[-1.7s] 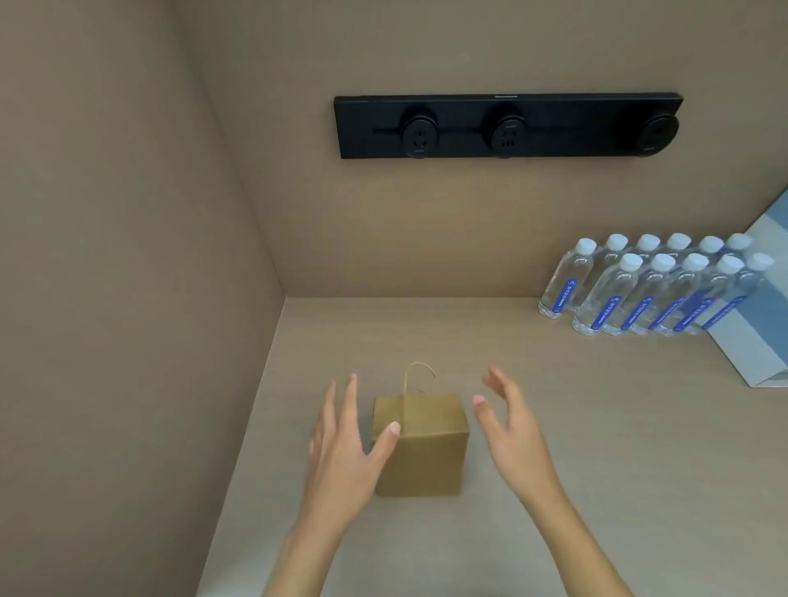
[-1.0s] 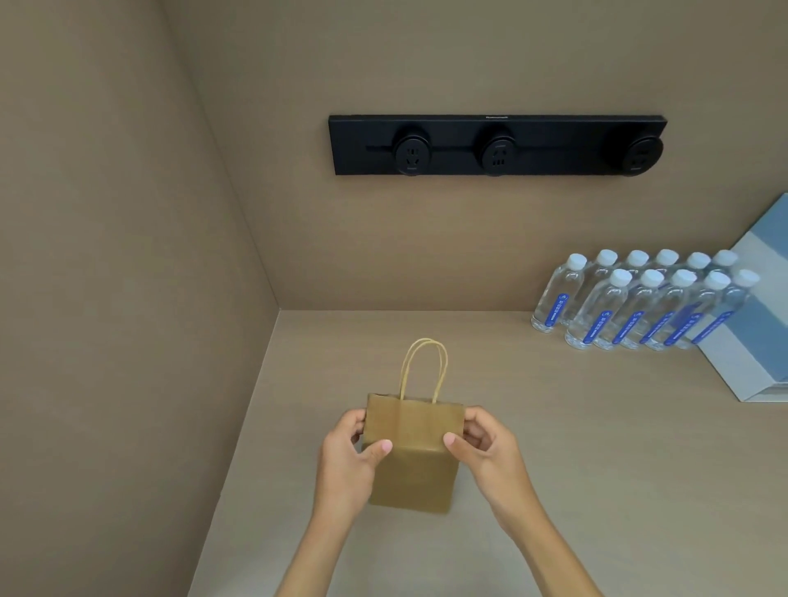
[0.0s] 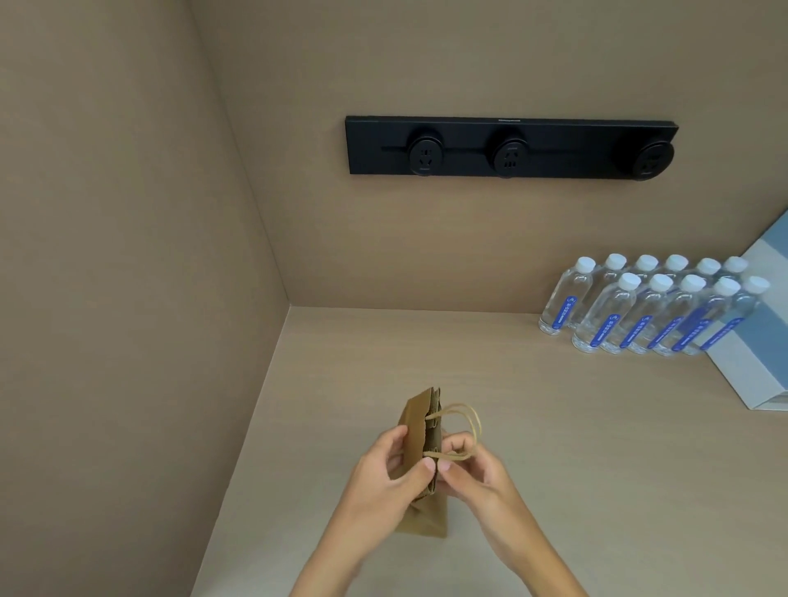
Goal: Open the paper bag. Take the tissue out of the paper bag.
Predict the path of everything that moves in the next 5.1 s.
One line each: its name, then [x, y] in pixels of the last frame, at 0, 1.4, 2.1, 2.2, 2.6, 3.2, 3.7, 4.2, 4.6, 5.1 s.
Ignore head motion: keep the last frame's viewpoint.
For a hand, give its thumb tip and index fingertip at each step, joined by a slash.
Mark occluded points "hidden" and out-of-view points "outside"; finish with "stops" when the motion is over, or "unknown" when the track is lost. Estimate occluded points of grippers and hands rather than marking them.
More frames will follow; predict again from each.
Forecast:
brown paper bag: [421, 465] [410, 482] [405, 509] [405, 507] [410, 491] [401, 479] [375, 477] [366, 538] stops
white tissue: hidden [394, 519] [394, 519] [394, 519] [397, 505] [402, 478] [408, 448] [410, 407] [407, 414] [391, 452]
left hand: [431, 465]/[414, 429] [381, 441]/[400, 445] [347, 508]/[372, 447] [344, 515]/[374, 449] [353, 517]/[387, 438] [355, 492]/[385, 429] [360, 465]/[359, 399] [410, 382]/[417, 360] [384, 386]/[395, 376] [390, 411]/[392, 369]
right hand: [435, 462]/[440, 461] [431, 452]/[423, 453] [459, 540]/[449, 548] [459, 514]/[437, 507] [398, 509]/[394, 498] [387, 500]/[382, 486] [425, 425]/[441, 436] [451, 347]/[434, 367] [457, 380]/[443, 374] [420, 391]/[444, 370]

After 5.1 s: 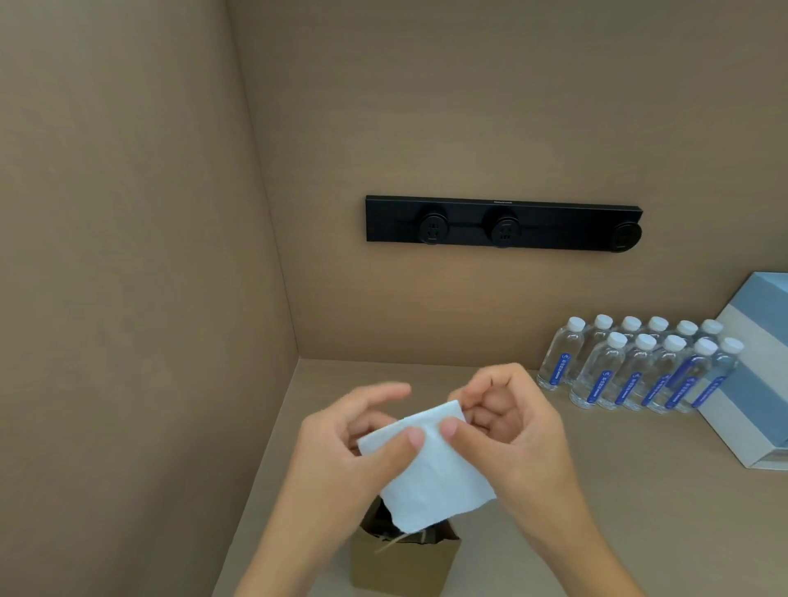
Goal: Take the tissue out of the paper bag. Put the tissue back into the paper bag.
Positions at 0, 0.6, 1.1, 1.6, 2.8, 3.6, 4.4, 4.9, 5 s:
brown paper bag: [405, 554] [405, 554] [409, 514] [412, 513] [400, 526] [403, 530] [398, 520] [389, 517] [385, 516]
white tissue: [427, 468] [421, 475] [421, 499] hidden hidden hidden hidden hidden hidden
blue and white paper cup: [401, 523] [401, 523] [401, 523] [401, 523] [386, 547] [388, 563] [369, 553] [374, 562] [378, 562]
left hand: [420, 439]/[420, 405] [364, 471]/[379, 465] [369, 535]/[384, 489] [381, 584]/[401, 495] [383, 588]/[376, 488] outside/[380, 500] [375, 595]/[371, 490] stops
right hand: [443, 424]/[464, 405] [429, 480]/[429, 480] [446, 517]/[435, 507] [393, 564]/[386, 562] [403, 548]/[401, 546] [414, 551]/[405, 543] outside [401, 581]/[396, 572] [412, 572]/[407, 562]

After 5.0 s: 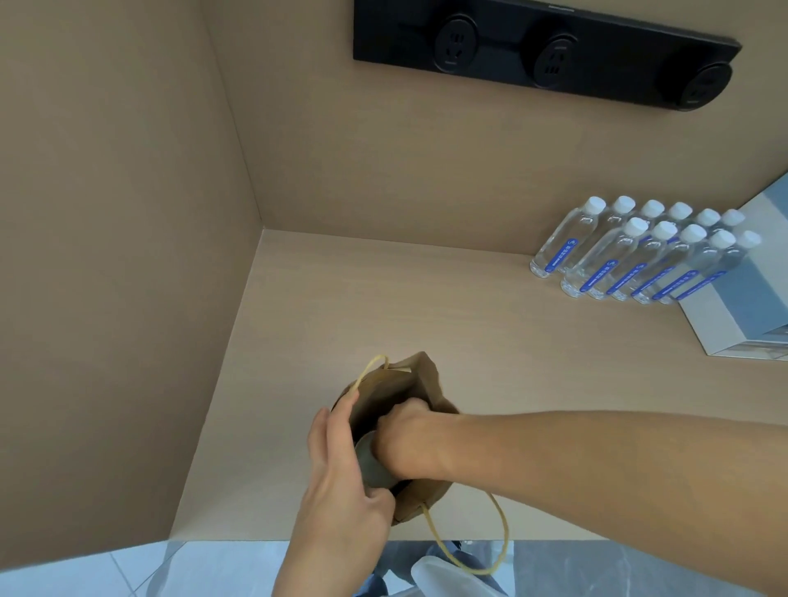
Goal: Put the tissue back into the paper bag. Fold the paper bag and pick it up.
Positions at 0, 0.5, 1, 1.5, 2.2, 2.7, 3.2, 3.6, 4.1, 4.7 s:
brown paper bag: [399, 441] [411, 444] [414, 433] [416, 430] [414, 430] [420, 445] [426, 445] [422, 442] stops
blue and white paper cup: [373, 460] [383, 461] [389, 457] [378, 443] [409, 437] [409, 437] hidden hidden hidden hidden
left hand: [371, 490]/[364, 384] [375, 490]/[361, 383] [379, 472]/[380, 374] [378, 466]/[383, 370] [356, 413]/[349, 376] [368, 389]/[399, 407] [426, 476]/[413, 405] [392, 428]/[414, 407] [412, 435]/[416, 413] [386, 425]/[397, 440]
right hand: [401, 456]/[394, 443] [425, 456]/[431, 458] [412, 436]/[417, 438] [406, 442]/[392, 432] [491, 395]/[474, 371] [479, 377]/[461, 375] [473, 391]/[453, 410] [449, 430]/[447, 414] [448, 437]/[447, 406] [453, 430]/[459, 437]

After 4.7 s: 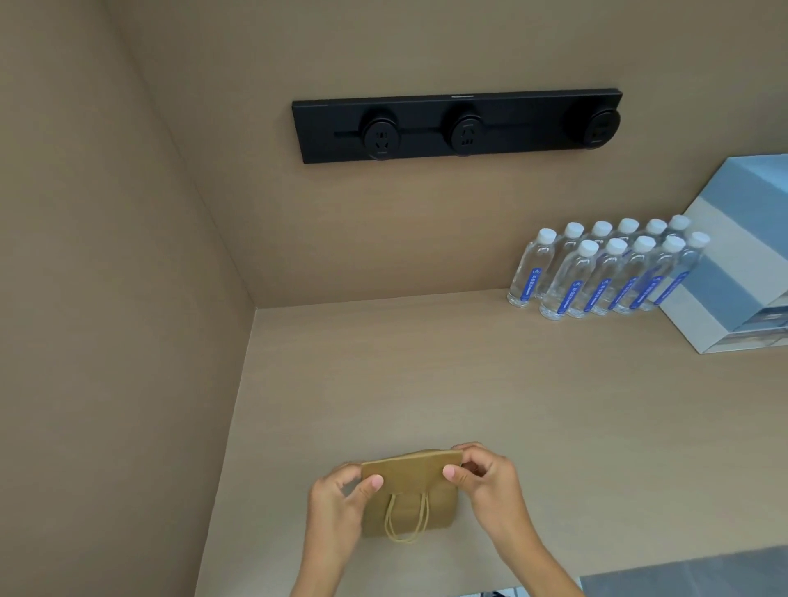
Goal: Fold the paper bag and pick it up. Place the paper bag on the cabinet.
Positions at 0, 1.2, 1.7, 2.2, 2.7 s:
brown paper bag: [410, 492] outside outside outside outside
left hand: [379, 479]/[387, 493] outside outside outside outside
right hand: [445, 474]/[450, 480] outside outside outside outside

